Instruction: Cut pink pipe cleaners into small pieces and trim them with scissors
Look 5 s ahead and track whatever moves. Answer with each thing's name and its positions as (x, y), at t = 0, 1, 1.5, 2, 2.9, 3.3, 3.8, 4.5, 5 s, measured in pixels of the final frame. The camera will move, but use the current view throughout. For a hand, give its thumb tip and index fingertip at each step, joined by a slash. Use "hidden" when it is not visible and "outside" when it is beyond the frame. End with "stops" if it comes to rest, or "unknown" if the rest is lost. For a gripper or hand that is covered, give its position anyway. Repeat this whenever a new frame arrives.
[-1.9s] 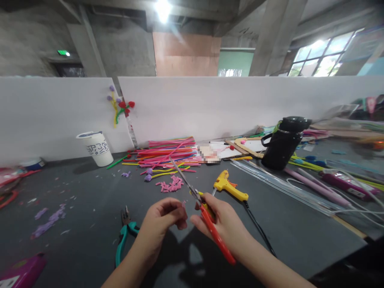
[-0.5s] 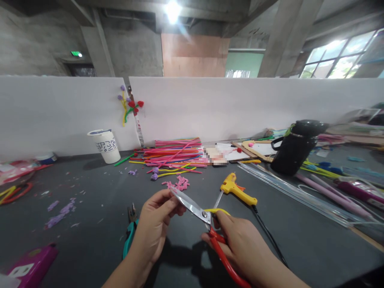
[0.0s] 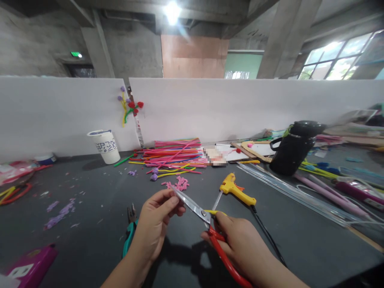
red and yellow handled scissors: (206, 216) (211, 194) (211, 191) (214, 187) (215, 187) (205, 190) (198, 194) (210, 196) (211, 196)
small pink pipe cleaner piece: (176, 194) (199, 216) (180, 206) stops
small pink pipe cleaner piece: hidden hidden hidden hidden (180, 184) (186, 198) (193, 211) (201, 216) (198, 217)
left hand: (179, 199)/(179, 197) (202, 219)/(201, 225) (180, 209)/(180, 216) (170, 196)/(170, 203) (179, 188)/(180, 190) (189, 199)/(186, 198) (194, 215)/(194, 214) (201, 223)/(199, 217) (203, 219)/(199, 221)
right hand: (205, 231)/(219, 236) (202, 207)/(204, 213) (204, 203)/(212, 210) (209, 202)/(217, 208) (213, 205)/(220, 212) (202, 207)/(206, 211) (197, 213)/(198, 215) (205, 213)/(206, 213) (206, 214)/(210, 215)

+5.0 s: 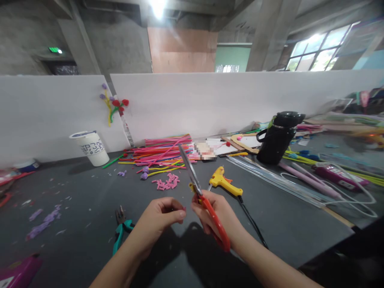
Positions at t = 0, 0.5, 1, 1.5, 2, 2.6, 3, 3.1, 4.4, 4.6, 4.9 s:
red and yellow handled scissors: (197, 190) (194, 197) (191, 206) (193, 208) (192, 209) (191, 209) (194, 207) (196, 199) (192, 207) stops
small pink pipe cleaner piece: (184, 212) (187, 211) (158, 186) (157, 186) (157, 185) (157, 185) (168, 190) (175, 196) (160, 185) stops
left hand: (188, 214)/(185, 216) (191, 216)/(187, 217) (163, 190)/(163, 191) (161, 190)/(162, 193) (161, 190)/(162, 193) (161, 189)/(162, 190) (170, 193)/(172, 200) (177, 198)/(178, 206) (166, 192)/(163, 192) stops
right hand: (192, 209)/(195, 209) (189, 213)/(192, 215) (186, 226)/(196, 217) (189, 226)/(199, 217) (189, 226)/(199, 220) (187, 227)/(199, 223) (189, 221)/(202, 226) (191, 214)/(199, 221) (189, 227)/(199, 221) (191, 225)/(198, 218) (191, 223)/(198, 216)

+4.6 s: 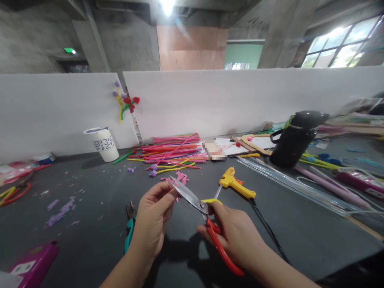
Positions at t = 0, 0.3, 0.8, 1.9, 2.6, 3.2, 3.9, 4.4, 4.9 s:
red and yellow handled scissors: (203, 207) (204, 207) (204, 208) (204, 209) (215, 199) (212, 192) (205, 208) stops
small pink pipe cleaner piece: (173, 183) (173, 184) (174, 184) (171, 184) (192, 198) (204, 212) (173, 185) stops
left hand: (179, 189)/(178, 191) (178, 189)/(178, 190) (179, 189)/(179, 190) (178, 187)/(177, 189) (194, 200)/(194, 206) (205, 217)/(205, 216) (180, 191)/(180, 193) stops
right hand: (203, 225)/(210, 219) (203, 223)/(210, 217) (201, 224)/(211, 221) (200, 225)/(211, 222) (206, 211)/(211, 220) (205, 210)/(207, 213) (203, 227)/(211, 219) (202, 222)/(212, 215) (203, 222)/(213, 218)

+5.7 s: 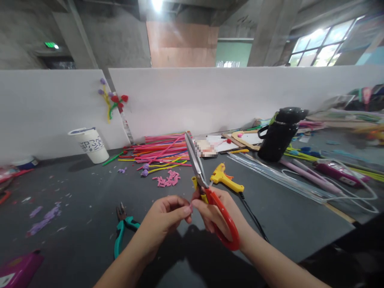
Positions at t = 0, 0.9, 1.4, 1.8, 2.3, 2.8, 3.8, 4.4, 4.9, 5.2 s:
red and yellow handled scissors: (202, 184) (192, 204) (192, 205) (192, 206) (191, 206) (195, 203) (192, 204) (205, 188) (209, 180) (205, 188)
small pink pipe cleaner piece: (191, 207) (161, 183) (160, 183) (160, 184) (160, 183) (165, 184) (161, 184) (181, 195) (190, 205) (189, 205)
left hand: (192, 206)/(191, 215) (167, 186)/(167, 191) (165, 188)/(165, 196) (164, 188)/(166, 195) (164, 187)/(165, 193) (165, 186)/(167, 192) (166, 187)/(168, 191) (181, 195)/(181, 202) (192, 205)/(191, 211) (190, 205)/(189, 211)
right hand: (192, 201)/(196, 204) (184, 227)/(195, 215) (186, 223)/(196, 214) (185, 224)/(196, 216) (185, 224)/(196, 216) (188, 220)/(198, 216) (188, 221)/(198, 215) (195, 200)/(201, 206) (195, 194)/(199, 202) (195, 200)/(197, 204)

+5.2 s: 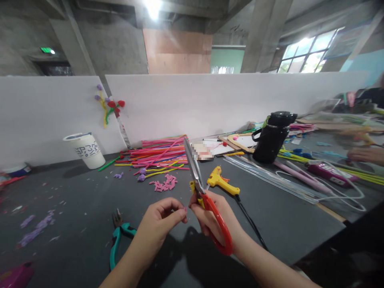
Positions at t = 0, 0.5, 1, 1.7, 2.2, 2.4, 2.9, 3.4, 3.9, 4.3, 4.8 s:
red and yellow handled scissors: (200, 192) (192, 210) (192, 211) (192, 211) (194, 202) (201, 194) (197, 189) (199, 185) (200, 183) (195, 188) (196, 187)
small pink pipe cleaner piece: (185, 210) (160, 190) (158, 191) (159, 190) (165, 193) (182, 206) (185, 209) stops
left hand: (186, 210)/(185, 216) (167, 195)/(167, 197) (165, 195)/(166, 197) (165, 196)/(166, 198) (167, 195)/(168, 199) (183, 206)/(183, 212) (183, 202)/(185, 217) (182, 202)/(186, 222) (188, 211)/(186, 222) (189, 211)/(185, 217) (188, 212)/(185, 218)
right hand: (191, 204)/(193, 208) (187, 234)/(198, 223) (191, 230)/(198, 223) (190, 231)/(199, 226) (189, 220)/(200, 223) (192, 209)/(193, 211) (189, 207)/(193, 216) (190, 201)/(192, 208) (190, 200)/(189, 204) (188, 206)/(189, 208) (188, 204)/(190, 209)

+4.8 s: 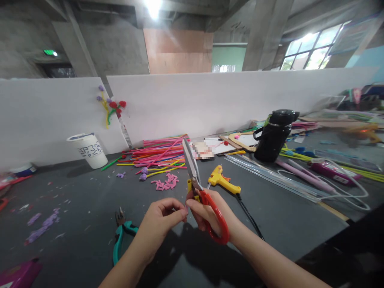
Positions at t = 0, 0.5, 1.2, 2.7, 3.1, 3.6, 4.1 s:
red and yellow handled scissors: (197, 186) (197, 187) (199, 184) (189, 203) stops
small pink pipe cleaner piece: (187, 208) (188, 210) (187, 210) (159, 190) (160, 188) (153, 189) (152, 187)
left hand: (189, 210)/(187, 216) (187, 212)/(186, 217) (184, 206)/(188, 222) (163, 196)/(163, 199) (163, 193)/(166, 198) (155, 196)/(158, 200) (155, 196)/(159, 200)
right hand: (189, 202)/(191, 207) (189, 204)/(191, 206) (192, 205)/(191, 209) (187, 217)/(197, 213) (187, 217)/(197, 211) (188, 217)/(201, 208) (186, 220)/(200, 209)

